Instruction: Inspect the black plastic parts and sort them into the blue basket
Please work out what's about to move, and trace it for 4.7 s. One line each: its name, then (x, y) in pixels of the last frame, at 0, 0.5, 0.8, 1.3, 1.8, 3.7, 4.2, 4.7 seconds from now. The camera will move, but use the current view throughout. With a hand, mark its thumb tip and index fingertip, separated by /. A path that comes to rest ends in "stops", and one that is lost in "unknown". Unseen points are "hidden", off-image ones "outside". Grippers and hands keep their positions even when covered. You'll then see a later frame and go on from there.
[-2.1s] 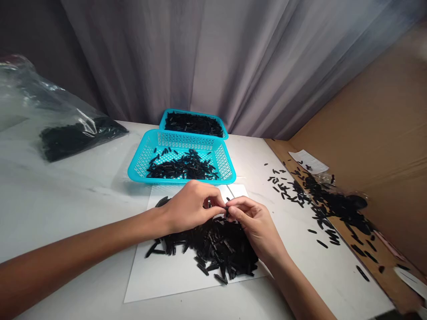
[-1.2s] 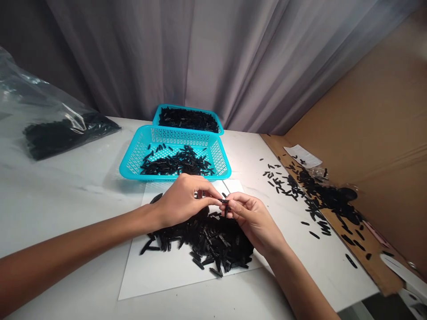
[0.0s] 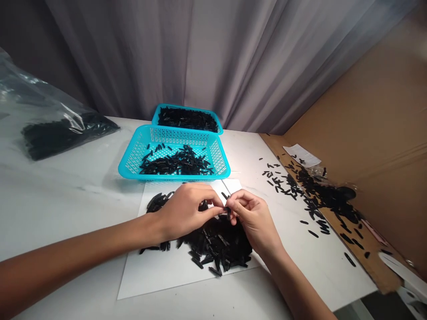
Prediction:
small black plastic part: (225, 210) (224, 198) (225, 198) (225, 198) (226, 199) hidden hidden (223, 201)
left hand: (224, 209)/(223, 213) (220, 199)/(224, 200) (220, 197)/(224, 199) (220, 196)/(221, 202) (222, 198)/(226, 201) unknown
right hand: (224, 199)/(229, 205) (224, 200)/(224, 198) (227, 199)/(226, 203) stops

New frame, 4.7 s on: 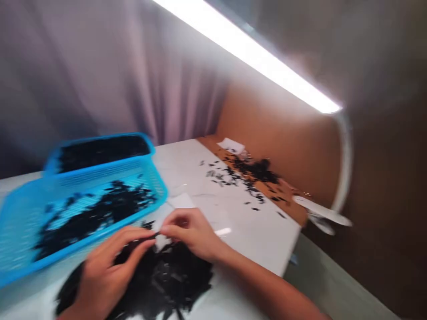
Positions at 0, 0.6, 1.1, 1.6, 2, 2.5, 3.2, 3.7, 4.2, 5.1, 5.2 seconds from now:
left hand: (143, 244)/(142, 238) (149, 241)/(149, 239) (149, 243)/(149, 237) (124, 218)/(126, 216) (144, 250)/(148, 238) (152, 243)/(154, 246) (146, 244)/(151, 243) (128, 220)/(130, 220) (153, 253)/(157, 249) (152, 236)/(153, 241) (152, 236)/(154, 243)
right hand: (151, 231)/(158, 234) (152, 231)/(155, 241) (153, 230)/(158, 245) (151, 265)/(149, 251) (157, 253)/(157, 255) (151, 238)/(158, 237) (153, 237)/(156, 242) (150, 252)/(149, 247) (155, 246)/(150, 251) (152, 235)/(153, 242) (152, 236)/(154, 243)

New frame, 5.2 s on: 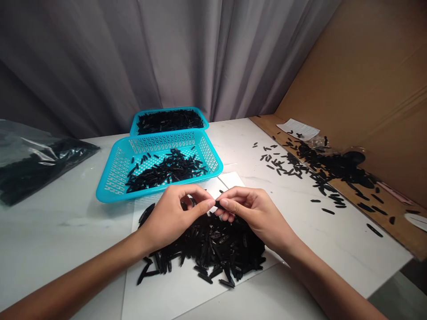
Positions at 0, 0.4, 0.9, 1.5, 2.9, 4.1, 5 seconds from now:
small black plastic part: (219, 204) (219, 203) (219, 202) (219, 202) (218, 199) (220, 205) (207, 208)
left hand: (217, 200)/(216, 206) (216, 199)/(216, 205) (216, 202)/(215, 202) (219, 202)/(219, 201) (216, 193)/(216, 200) (220, 201)/(221, 208) (217, 211)/(218, 214)
right hand: (218, 200)/(218, 207) (220, 200)/(220, 204) (221, 204)/(225, 198) (220, 203)/(221, 201) (222, 199)/(219, 194) (221, 204)/(221, 212) (210, 202)/(206, 195)

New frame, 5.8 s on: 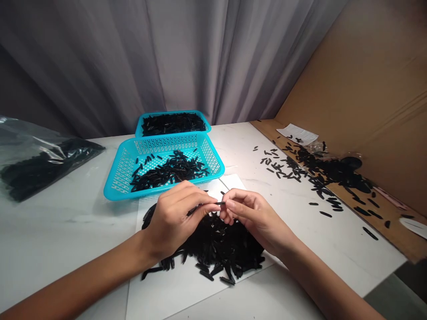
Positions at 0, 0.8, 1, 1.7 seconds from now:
left hand: (218, 205)/(219, 206) (201, 182)/(202, 176) (216, 218)/(212, 213) (195, 245)/(199, 191)
right hand: (224, 199)/(223, 211) (209, 237)/(207, 214) (214, 227)/(213, 222) (237, 213)/(226, 203)

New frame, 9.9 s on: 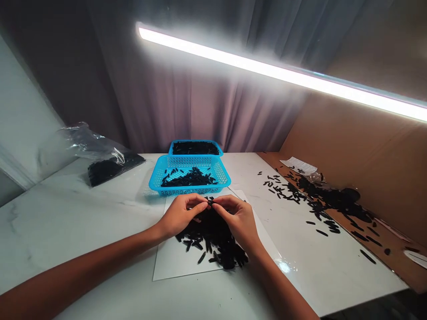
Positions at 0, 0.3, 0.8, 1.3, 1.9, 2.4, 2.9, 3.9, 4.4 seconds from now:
left hand: (210, 204)/(211, 205) (210, 204)/(211, 210) (209, 203)/(208, 211) (209, 204)/(208, 207) (209, 203)/(208, 209) (210, 201)/(208, 211) (209, 203)/(208, 210) (209, 202)/(210, 213) (210, 204)/(208, 214)

